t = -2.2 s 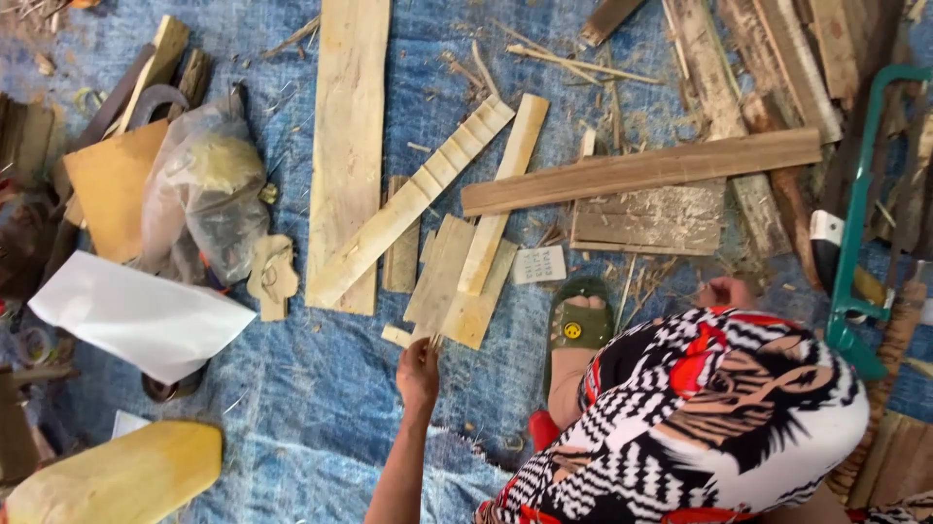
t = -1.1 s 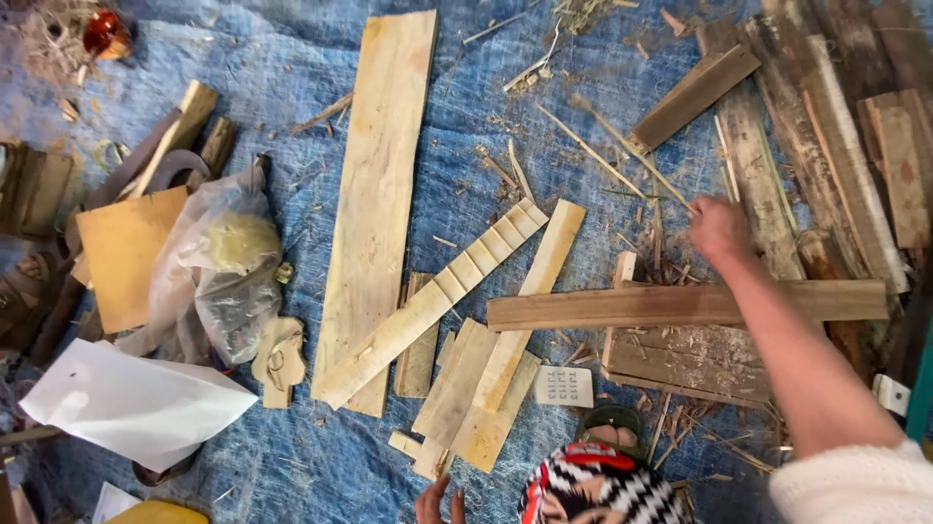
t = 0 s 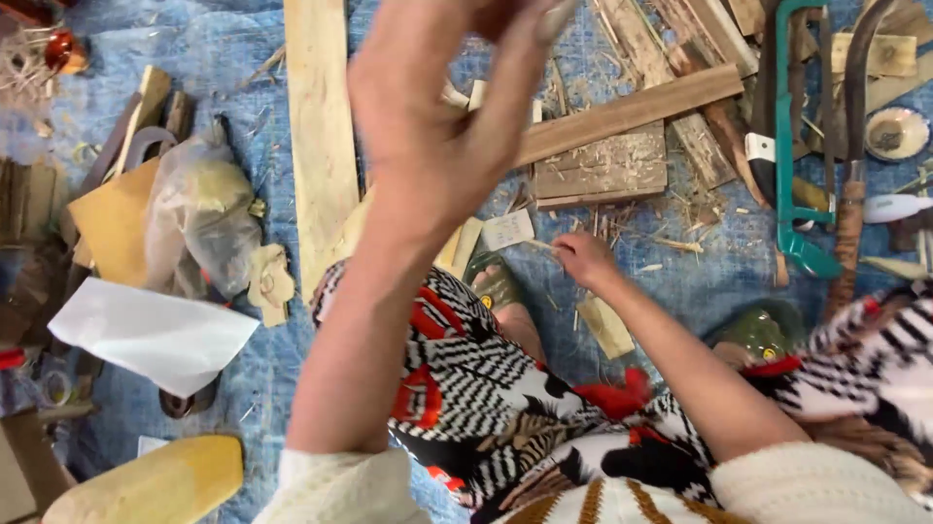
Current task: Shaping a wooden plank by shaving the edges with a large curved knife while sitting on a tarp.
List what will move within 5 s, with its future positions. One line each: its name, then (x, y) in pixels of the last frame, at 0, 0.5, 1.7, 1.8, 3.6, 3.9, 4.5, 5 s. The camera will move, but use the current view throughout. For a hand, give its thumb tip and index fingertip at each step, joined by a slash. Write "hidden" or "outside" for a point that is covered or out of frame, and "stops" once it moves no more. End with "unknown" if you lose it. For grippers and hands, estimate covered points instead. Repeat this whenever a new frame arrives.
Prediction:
long brown wooden plank with pencil marks: (598, 124) (598, 124) (580, 126) (591, 139) (646, 130) (605, 191) (668, 394) (783, 436)
large curved knife: (853, 153) (853, 153) (853, 153) (853, 153) hidden hidden hidden (652, 298)
thin pale wooden stick: (536, 243) (497, 274) stops
left hand: (542, 12)/outside (569, 276)/(585, 243) (574, 260)/(580, 226) (567, 254)/(575, 216) (561, 206)/(563, 176) (582, 202)/(584, 155) (622, 253)/(621, 210) (635, 288)/(627, 271)
right hand: (559, 252)/(555, 248) (662, 105)/(654, 99) (656, 171)/(649, 110) (668, 169)/(661, 139) unknown

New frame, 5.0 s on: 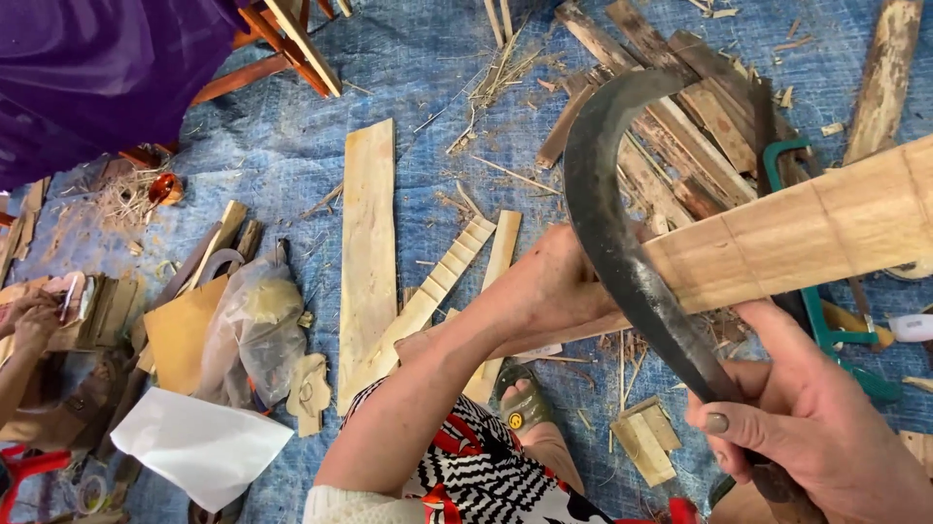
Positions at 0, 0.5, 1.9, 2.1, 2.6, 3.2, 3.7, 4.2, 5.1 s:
long brown wooden plank with pencil marks: (700, 265) (683, 270) (709, 315) (708, 308) (699, 287) (661, 274) (628, 270) (616, 275) (611, 281)
large curved knife: (649, 306) (662, 306) (664, 306) (661, 299) (663, 311) (750, 290) (691, 284) stops
left hand: (631, 298)/(622, 282) (638, 304)/(614, 295) (653, 348)/(630, 339) (656, 345)/(635, 330) (644, 325)/(636, 303) (638, 312)/(620, 288) (632, 306)/(610, 287) (629, 309)/(621, 279) (631, 315)/(619, 282)
right hand: (706, 408)/(704, 293) (702, 405)/(684, 294) (693, 384)/(685, 364) (690, 378)/(685, 370) (692, 391)/(670, 315) (790, 352)/(722, 274) (711, 334)/(658, 280) (702, 331)/(654, 284) (700, 337)/(656, 289)

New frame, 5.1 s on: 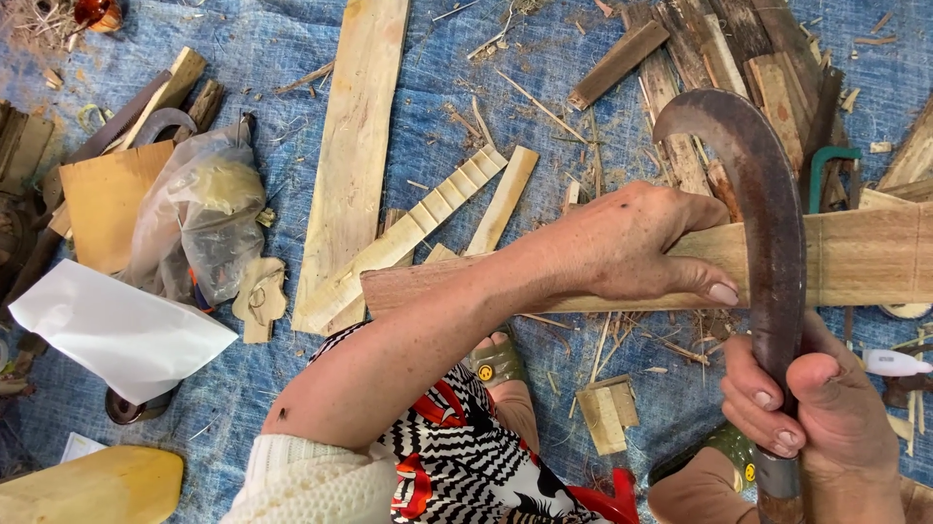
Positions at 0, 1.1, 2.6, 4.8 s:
long brown wooden plank with pencil marks: (700, 262) (707, 262) (717, 275) (636, 231)
left hand: (721, 307)/(702, 264) (722, 312)/(702, 267) (723, 326)/(700, 284) (725, 250)/(754, 195)
right hand: (812, 354)/(736, 281) (806, 367)/(743, 297) (825, 356)/(745, 314) unknown

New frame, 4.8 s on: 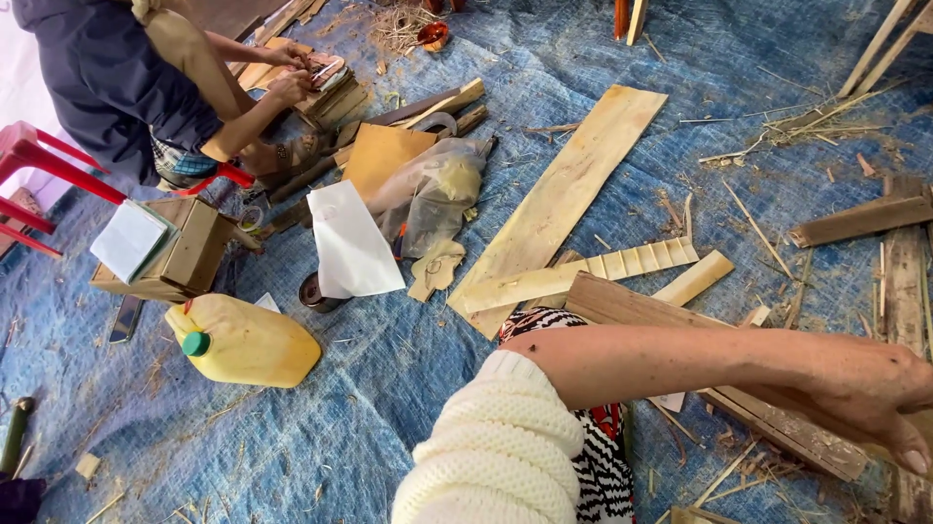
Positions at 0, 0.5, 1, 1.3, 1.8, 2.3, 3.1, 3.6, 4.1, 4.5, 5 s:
long brown wooden plank with pencil marks: (802, 396) (813, 398) (890, 416) outside outside outside outside outside stops
left hand: (907, 465)/outside (920, 469)/outside (909, 454)/(904, 417) outside/(915, 427) outside outside outside outside outside outside outside

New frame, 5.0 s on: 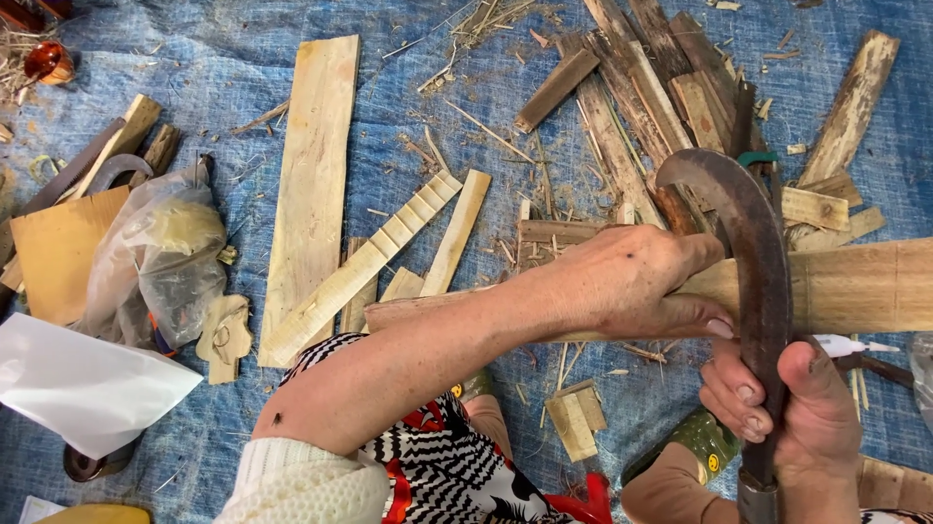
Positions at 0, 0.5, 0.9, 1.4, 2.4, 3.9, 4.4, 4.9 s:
long brown wooden plank with pencil marks: (700, 291) (701, 293) (699, 292) (698, 292) (703, 280) (743, 275) (898, 285) outside
large curved knife: (764, 298) (776, 303) (773, 302) (776, 305) (772, 305) (811, 279) outside outside
left hand: (715, 336)/(691, 288) (720, 336)/(693, 295) (715, 334)/(690, 293) (713, 335)/(692, 291) (714, 323)/(693, 283) (746, 305)/(729, 267) (636, 238)/(643, 198) (718, 406)/(685, 393)
right hand: (801, 348)/(724, 315) (806, 346)/(728, 323) (800, 354)/(732, 324) (805, 350)/(730, 319) (801, 353)/(734, 307) (835, 321)/(787, 351) unknown

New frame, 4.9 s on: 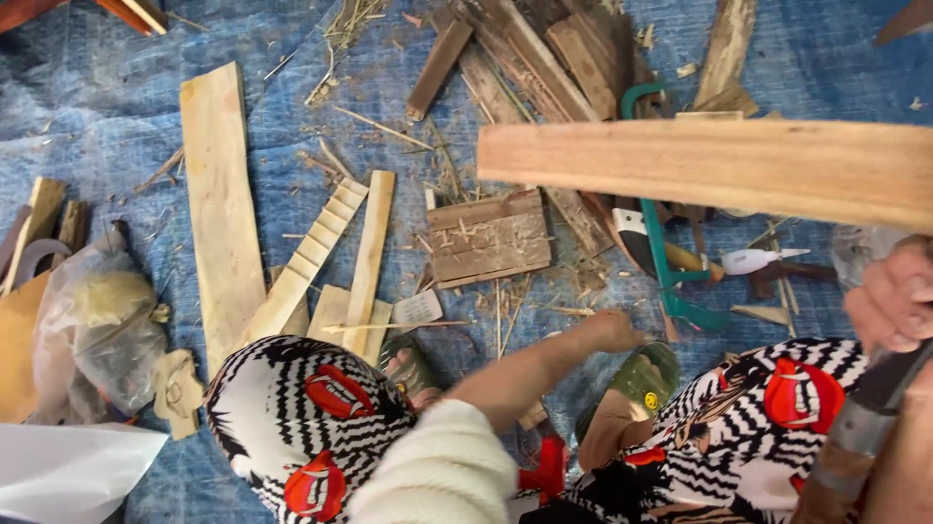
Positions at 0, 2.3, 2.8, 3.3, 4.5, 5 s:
long brown wooden plank with pencil marks: (831, 170) hidden hidden (713, 177) (546, 263) (529, 271)
large curved knife: (882, 386) hidden hidden (751, 231) (596, 294) (574, 290)

